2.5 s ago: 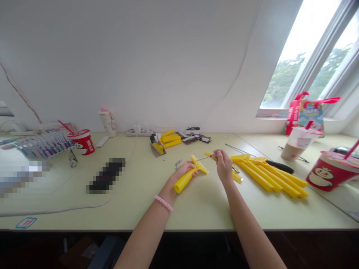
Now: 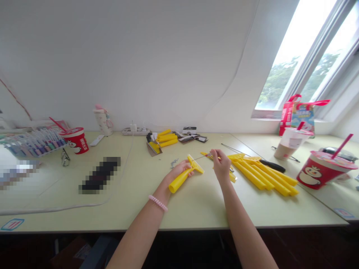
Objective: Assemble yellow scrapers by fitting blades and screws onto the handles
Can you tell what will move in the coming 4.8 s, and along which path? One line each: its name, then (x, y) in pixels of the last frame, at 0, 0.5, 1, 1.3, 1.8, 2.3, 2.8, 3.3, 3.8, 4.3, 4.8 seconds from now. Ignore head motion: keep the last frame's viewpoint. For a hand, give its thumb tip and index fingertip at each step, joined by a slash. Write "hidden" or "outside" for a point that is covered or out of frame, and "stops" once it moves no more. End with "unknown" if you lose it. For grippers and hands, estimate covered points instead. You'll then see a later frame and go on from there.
yellow scraper: hidden (183, 173) (182, 172) (182, 172) (186, 168) (189, 167) (186, 163) (186, 158) (204, 171) (205, 170) (184, 148)
small screwdriver: (206, 155) (213, 148) (201, 161) stops
black and white cardboard sleeve: (201, 139) (201, 139) (201, 139) (201, 139) (199, 136) (207, 134) (215, 191) (196, 168) (194, 154) (189, 160) (172, 148)
right hand: (213, 150)/(211, 153) (221, 150)/(218, 149) (206, 166)/(205, 165) (197, 151)/(196, 151) (202, 140)/(201, 140) (214, 134)/(216, 133) (227, 179)/(225, 179) (206, 164)/(206, 165) (205, 150)/(205, 151) (197, 157)/(197, 149) (202, 153)/(194, 145)

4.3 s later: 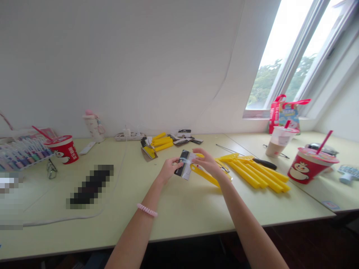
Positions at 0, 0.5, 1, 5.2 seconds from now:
yellow scraper: (201, 173) (179, 151) (158, 144) (162, 148)
black and white cardboard sleeve: (185, 164) (167, 153) (146, 150) (149, 144)
left hand: (185, 163)/(185, 158) (165, 153)/(164, 151) (148, 154)/(142, 150) (151, 159)/(152, 154)
right hand: (193, 160)/(193, 151) (198, 155)/(189, 148) (199, 162)/(193, 162) unknown

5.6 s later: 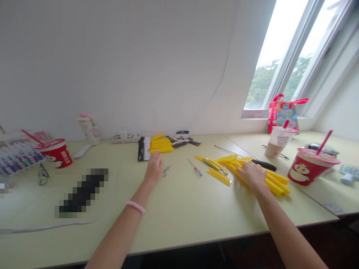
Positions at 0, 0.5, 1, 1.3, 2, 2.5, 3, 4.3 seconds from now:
yellow scraper handle: (238, 172) (216, 155) (156, 172) (162, 179) (172, 188) stops
left hand: (160, 160)/(164, 154) (179, 162)/(182, 158) (149, 157)/(153, 160) (161, 157)/(165, 158) (175, 164)/(178, 167) (174, 164)/(178, 168) (175, 164)/(178, 163) (177, 165)/(179, 164)
right hand: (240, 167)/(244, 169) (216, 156)/(217, 157) (182, 162)/(178, 161) (194, 160)/(189, 157) (210, 162)/(208, 164) (215, 164)/(212, 166) (218, 167)/(214, 166) (220, 163)/(218, 164)

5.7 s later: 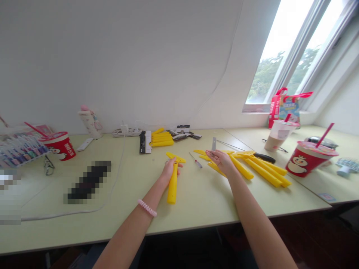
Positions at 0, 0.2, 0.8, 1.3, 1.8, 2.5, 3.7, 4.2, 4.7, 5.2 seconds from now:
yellow scraper handle: (173, 179) (173, 179) (173, 182) (174, 183) (173, 184) (172, 190) (178, 186) (174, 186) stops
metal scraper blade: (214, 145) (211, 145) (197, 147) (182, 157) (183, 158) (180, 162) (182, 160) stops
left hand: (175, 157)/(180, 159) (176, 156)/(180, 159) (178, 158)/(182, 160) (181, 160)/(184, 163) (184, 160)/(186, 164) (180, 159)/(178, 162) stops
right hand: (212, 152)/(215, 151) (210, 152)/(210, 152) (203, 153)/(198, 150) (189, 157)/(186, 156) (189, 160)/(186, 159) (184, 164)/(183, 164) (187, 162)/(188, 164) (187, 162)/(188, 165) (188, 160)/(187, 166) (212, 153)/(208, 152)

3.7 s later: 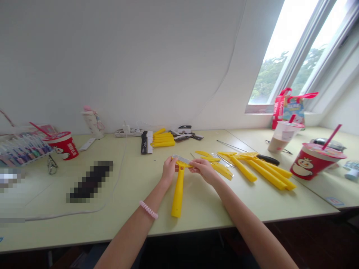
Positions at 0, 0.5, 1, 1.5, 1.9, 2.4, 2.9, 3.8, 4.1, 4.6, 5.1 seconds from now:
yellow plastic clamp plate: hidden hidden hidden (208, 159) (208, 159) (207, 159) (220, 151) (179, 157) stops
right hand: (189, 163)/(189, 165) (189, 163)/(190, 166) (189, 161)/(189, 167) (214, 155)/(210, 154) (212, 160)/(214, 158) (209, 159)/(207, 159) (224, 147)/(226, 148) (185, 151)/(184, 156) (182, 156)/(184, 160) (186, 157)/(185, 160) (183, 160)/(184, 162)

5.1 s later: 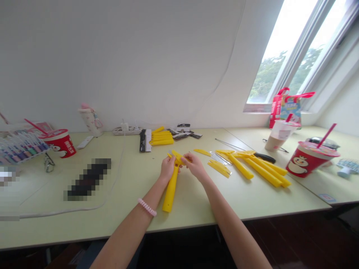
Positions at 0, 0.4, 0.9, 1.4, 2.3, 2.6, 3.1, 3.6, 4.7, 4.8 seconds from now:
yellow scraper handle: (172, 184) (172, 183) (174, 186) (171, 187) (170, 186) (172, 183) (171, 185) (172, 189) (164, 174) (163, 172)
yellow plastic clamp plate: (178, 158) (178, 157) (177, 159) (177, 162) (176, 160) (179, 156) (185, 162) (189, 169) (162, 151) (158, 151)
left hand: (176, 155)/(177, 159) (174, 154)/(180, 159) (170, 154)/(172, 157) (171, 156)/(172, 157) (171, 152)/(172, 157) (182, 156)/(184, 159) (185, 161)/(186, 165) (189, 165)/(191, 172) (165, 152)/(166, 153) (162, 152)/(161, 152)

